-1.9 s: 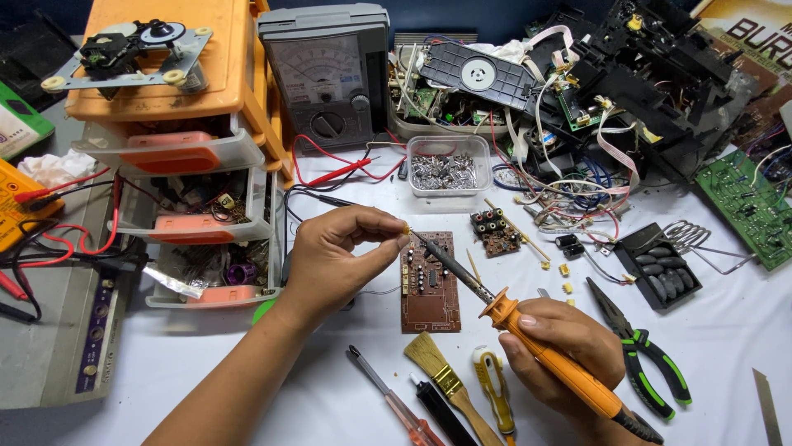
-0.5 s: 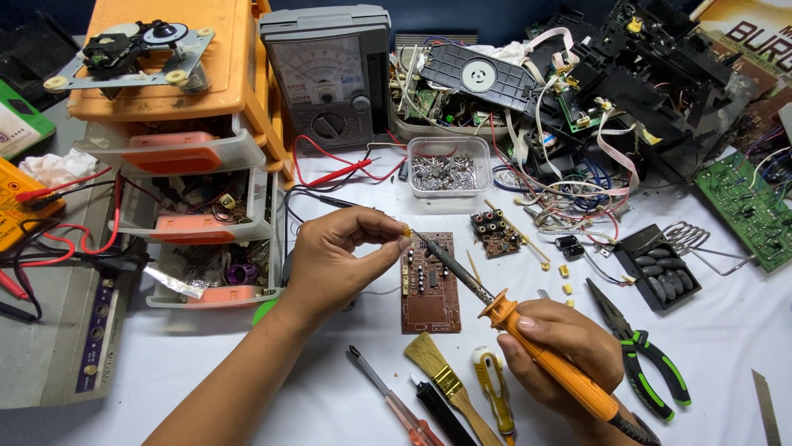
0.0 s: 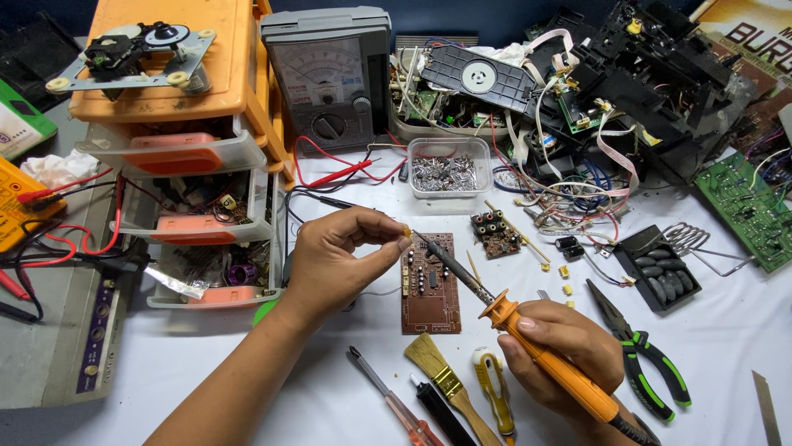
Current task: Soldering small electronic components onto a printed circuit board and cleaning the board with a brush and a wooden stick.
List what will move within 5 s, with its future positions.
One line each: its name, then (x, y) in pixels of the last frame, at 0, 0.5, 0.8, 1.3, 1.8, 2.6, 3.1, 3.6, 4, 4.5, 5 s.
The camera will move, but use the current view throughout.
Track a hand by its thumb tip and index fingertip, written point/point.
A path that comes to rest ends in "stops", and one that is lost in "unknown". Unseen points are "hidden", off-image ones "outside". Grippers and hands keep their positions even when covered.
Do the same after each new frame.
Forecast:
orange soldering iron: (505, 313) (506, 315) (506, 315) (507, 316) (569, 285) outside (791, 274) (777, 285) stops
left hand: (405, 242)/(401, 232) (405, 243)/(401, 233) (405, 243)/(401, 233) (404, 241)/(400, 231) (396, 230)/(397, 217) (386, 221)/(389, 211) (390, 226)/(392, 214) (402, 244)/(408, 238) (388, 251)/(390, 247) (427, 323)/(437, 279) (439, 342)/(449, 288)
right hand: (505, 339)/(526, 326) (506, 339)/(527, 326) (507, 337)/(527, 326) (507, 340)/(529, 326) (573, 309)/(601, 297) outside outside outside (744, 340)/(742, 345) (599, 380)/(603, 357) (614, 365)/(618, 340)

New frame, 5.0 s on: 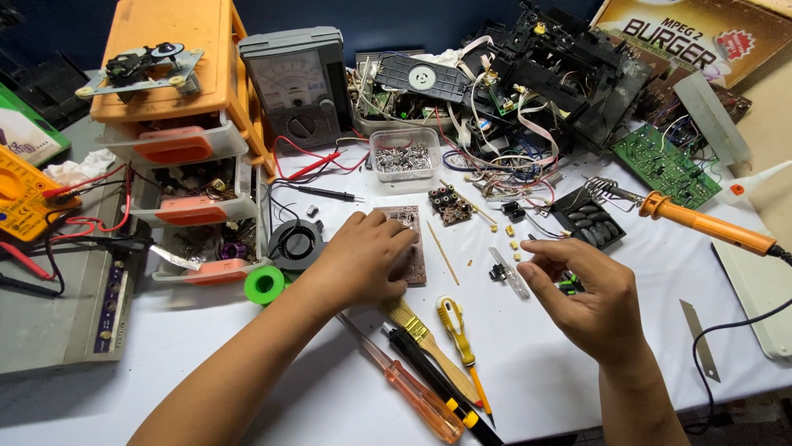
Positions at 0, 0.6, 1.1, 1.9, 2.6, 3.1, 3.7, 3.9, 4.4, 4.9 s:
brown and green circuit board: (403, 245) (366, 169) (358, 169) (380, 193) (392, 204) stops
wooden-handled paintbrush: (426, 341) (427, 341) (422, 321) (490, 202) (441, 245) (452, 228) (452, 236) (439, 249) (430, 253) (475, 223)
left hand: (402, 287)/(408, 242) (319, 169)/(355, 155) (325, 178)/(336, 176) (346, 200)/(360, 190) (366, 212)/(374, 203) stops
right hand: (523, 265)/(523, 245) (448, 369)/(454, 375) (433, 343)/(428, 332) (473, 204)/(464, 200) (408, 246)/(409, 232) (422, 224)/(424, 213) (418, 237)/(422, 225) (403, 246)/(407, 233) (396, 249)/(398, 236) (441, 218)/(447, 203)

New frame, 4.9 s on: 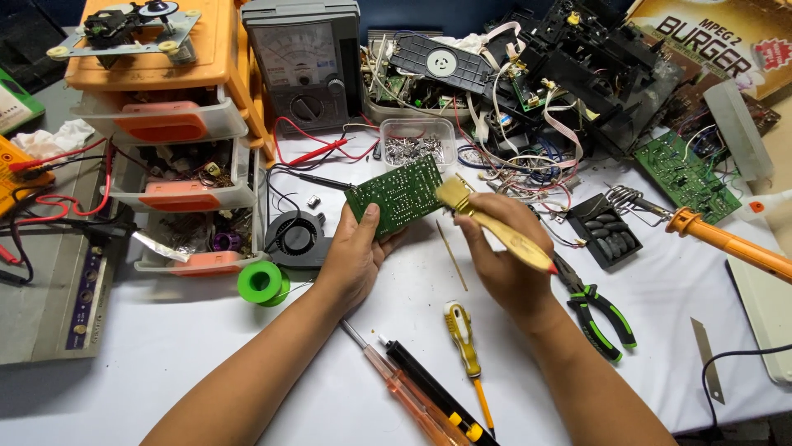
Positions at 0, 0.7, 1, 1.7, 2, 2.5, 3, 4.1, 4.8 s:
brown and green circuit board: (396, 196) (409, 211) (407, 210) (397, 194) (392, 189) (388, 187) (396, 192) stops
wooden-handled paintbrush: (493, 224) (505, 203) (502, 233) (506, 303) (478, 320) stops
thin wooden stick: (452, 255) (452, 255) (452, 255) (452, 255) (452, 255) (435, 218) (474, 201) (489, 209) (490, 193)
left hand: (372, 203)/(377, 190) (380, 211)/(380, 192) (380, 209)/(382, 189) (361, 201)/(363, 178) (350, 198)/(356, 174) (346, 197)/(349, 172) (354, 198)/(361, 174) stops
right hand: (460, 219)/(468, 203) (461, 215)/(480, 201) (446, 233)/(454, 213) (479, 308)/(536, 331) (460, 254)/(465, 238) (446, 234)/(440, 211) (479, 223)/(473, 201) (486, 234)/(485, 221) (474, 210)/(469, 204)

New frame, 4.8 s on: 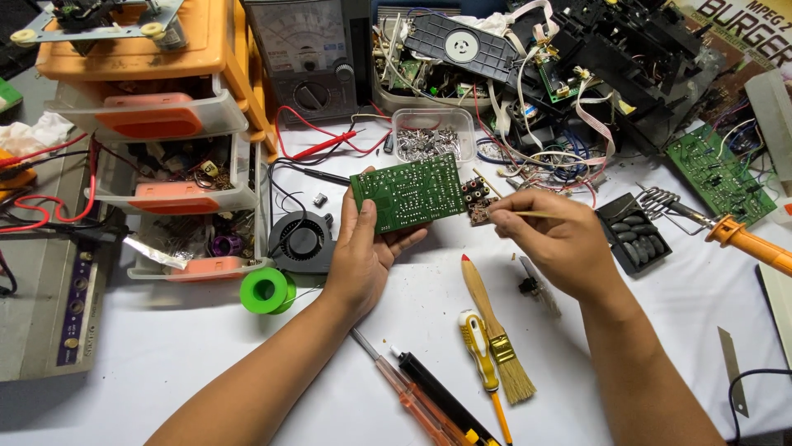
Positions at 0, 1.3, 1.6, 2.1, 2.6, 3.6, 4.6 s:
thin wooden stick: (532, 214) (485, 196) (479, 204) (475, 215) (469, 225) (445, 229) (474, 214)
left hand: (364, 202)/(371, 173) (367, 202)/(386, 179) stops
right hand: (498, 219)/(492, 211) (442, 227)/(442, 225) (438, 228)/(441, 227) (435, 232)/(442, 231) (433, 232)/(440, 230) (431, 232)/(436, 232) (434, 225)/(441, 226)

